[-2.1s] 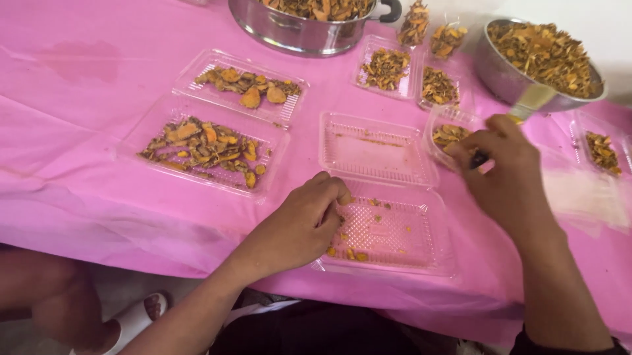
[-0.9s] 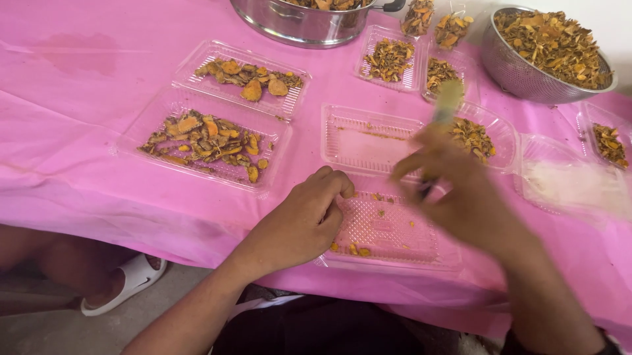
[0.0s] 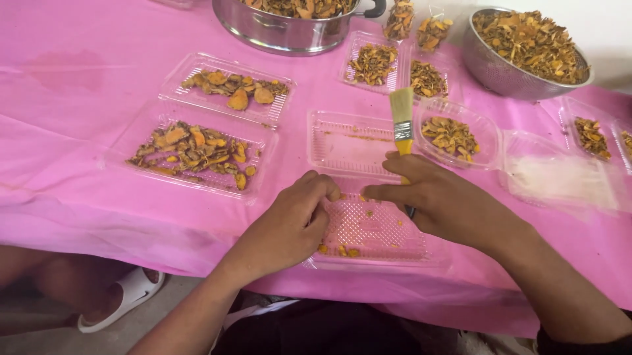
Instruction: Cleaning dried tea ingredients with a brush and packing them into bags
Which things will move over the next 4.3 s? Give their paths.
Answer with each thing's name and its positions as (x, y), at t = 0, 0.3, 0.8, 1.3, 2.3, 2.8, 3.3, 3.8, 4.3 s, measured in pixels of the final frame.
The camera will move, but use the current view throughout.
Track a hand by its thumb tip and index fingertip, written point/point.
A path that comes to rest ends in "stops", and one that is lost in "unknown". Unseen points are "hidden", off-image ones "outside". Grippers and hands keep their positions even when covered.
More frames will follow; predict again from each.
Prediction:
yellow-handled brush: (404, 146) (402, 149) (397, 155) (502, 88) (401, 152) (391, 163) (396, 163) (499, 86) (360, 145)
right hand: (417, 202)/(366, 195) (415, 205)/(363, 201) (385, 205)/(370, 201) (452, 132)/(457, 124) (398, 198)/(377, 203) (376, 213)/(363, 219) (377, 214)/(377, 218) (458, 108)/(463, 115) (359, 195)/(325, 197)

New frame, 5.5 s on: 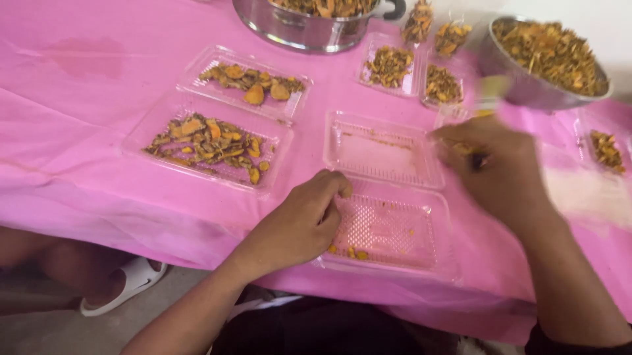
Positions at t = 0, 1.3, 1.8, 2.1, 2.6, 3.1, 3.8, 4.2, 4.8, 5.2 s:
yellow-handled brush: (485, 114) (554, 118) (397, 178) (379, 184) (380, 184) (381, 181) (372, 184) (381, 181) (378, 183) (553, 89)
right hand: (437, 148)/(435, 137) (506, 120)/(506, 120) (399, 238)/(355, 246) (393, 241)/(347, 253) (363, 256)/(351, 254) (364, 255)/(353, 260) (356, 254)/(359, 253) (363, 252)/(371, 248) (362, 243)/(362, 241) (500, 110)/(503, 111)

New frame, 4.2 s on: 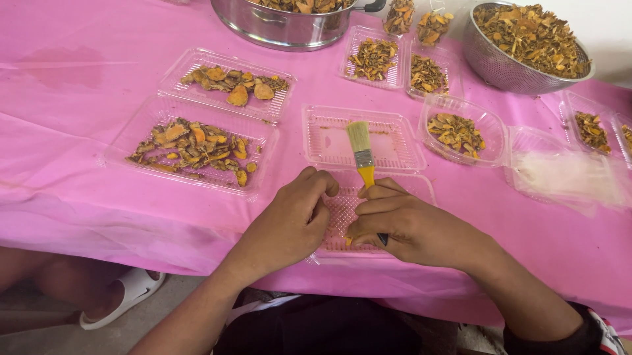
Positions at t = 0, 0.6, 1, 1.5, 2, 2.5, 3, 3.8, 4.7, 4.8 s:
yellow-handled brush: (367, 175) (364, 177) (531, 74) (391, 169) (524, 84) (501, 203) (483, 213) (468, 213) (484, 219) (475, 216)
nearly empty clear clamshell tray: (366, 178) (367, 179) (368, 180) (368, 178) (368, 179) (371, 180) (372, 186) (371, 203) (358, 211) (342, 194)
left hand: (321, 205)/(335, 198) (321, 204)/(335, 199) (317, 207)/(332, 206) (318, 201)/(333, 200) (315, 203)/(330, 203) (327, 188)/(321, 152) (314, 182)/(321, 175) (329, 172)/(321, 178) (307, 168)/(299, 159) (280, 150)/(271, 135)
right hand: (354, 247)/(361, 242) (352, 237)/(352, 236) (482, 97)/(485, 99) (373, 237)/(366, 233) (463, 117)/(465, 116) (491, 230)/(484, 214) (476, 224)/(457, 214) (446, 231)/(431, 226) (464, 229)/(449, 225) (457, 227)/(443, 224)

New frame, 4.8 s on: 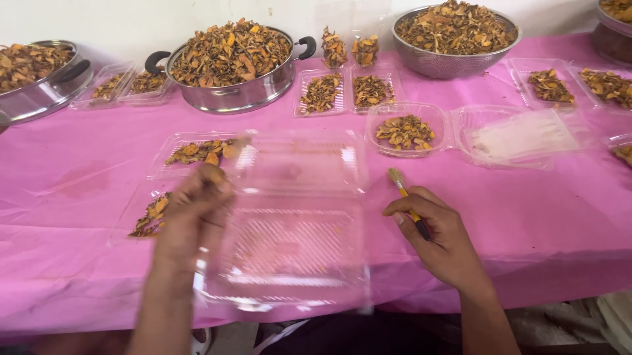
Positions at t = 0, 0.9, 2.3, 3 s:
yellow-handled brush: (408, 201) (240, 140) (326, 137) (309, 206)
nearly empty clear clamshell tray: (293, 215) (70, 204) (185, 195) (183, 195)
clear clamshell tray of dried slices: (183, 182) (192, 182) (291, 185) (290, 180)
left hand: (231, 195)/(218, 186) (9, 190)/(5, 186) (141, 192)/(140, 193) (140, 192)/(146, 188)
right hand: (395, 215)/(385, 216) (236, 175)/(233, 179) (309, 181)/(308, 181) (343, 228)/(315, 197)

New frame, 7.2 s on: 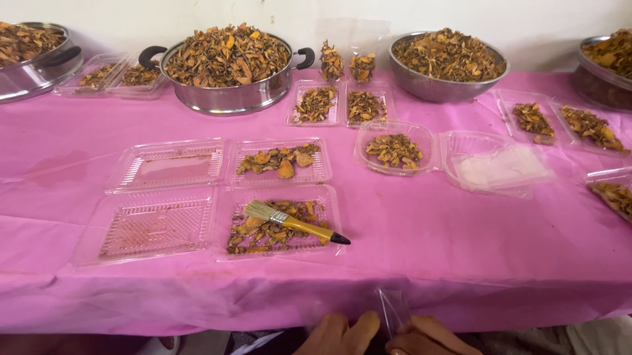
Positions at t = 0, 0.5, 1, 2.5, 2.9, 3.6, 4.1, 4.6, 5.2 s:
small clear plastic bag: (391, 314) (387, 308) (366, 305) (348, 331) (353, 335) (357, 346) (368, 352) (344, 325) (343, 184)
left hand: (376, 339)/(369, 330) (342, 328)/(340, 263) (320, 328)/(335, 309) (286, 344)/(296, 311) (276, 344)/(270, 352) unknown
right hand: (401, 353)/(403, 349) (433, 344)/(411, 340) (405, 311)/(411, 295) (397, 339)/(383, 338) (409, 348)/(387, 320) outside/(395, 324) outside/(383, 349) outside/(341, 351) (349, 208)/(349, 201)

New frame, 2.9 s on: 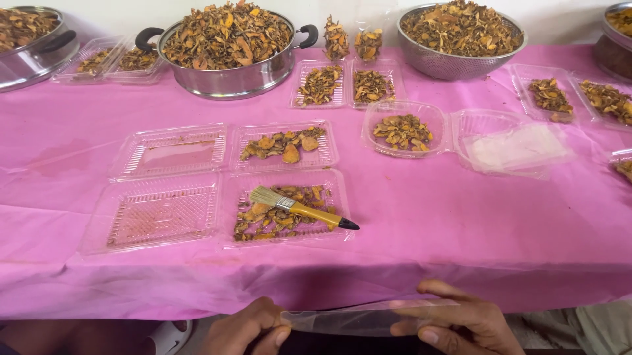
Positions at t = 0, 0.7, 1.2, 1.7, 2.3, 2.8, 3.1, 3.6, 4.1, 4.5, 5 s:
small clear plastic bag: (363, 319) (368, 330) (379, 335) (356, 310) (353, 165) (383, 100) (368, 93) (367, 109) (374, 107) (389, 114) (389, 109)
pinch of dried tea slices: hidden hidden hidden hidden hidden hidden (402, 129) (405, 127) (429, 100) (420, 95) (402, 96)
right hand: (421, 331)/(397, 304) (429, 341)/(406, 308) (413, 346)/(395, 333) outside/(353, 336) (360, 191)/(360, 183) (423, 109)/(416, 94) (405, 144)/(392, 118) (407, 136)/(400, 124) (435, 104)/(431, 98) (419, 102)/(416, 96) (442, 91)/(427, 80)

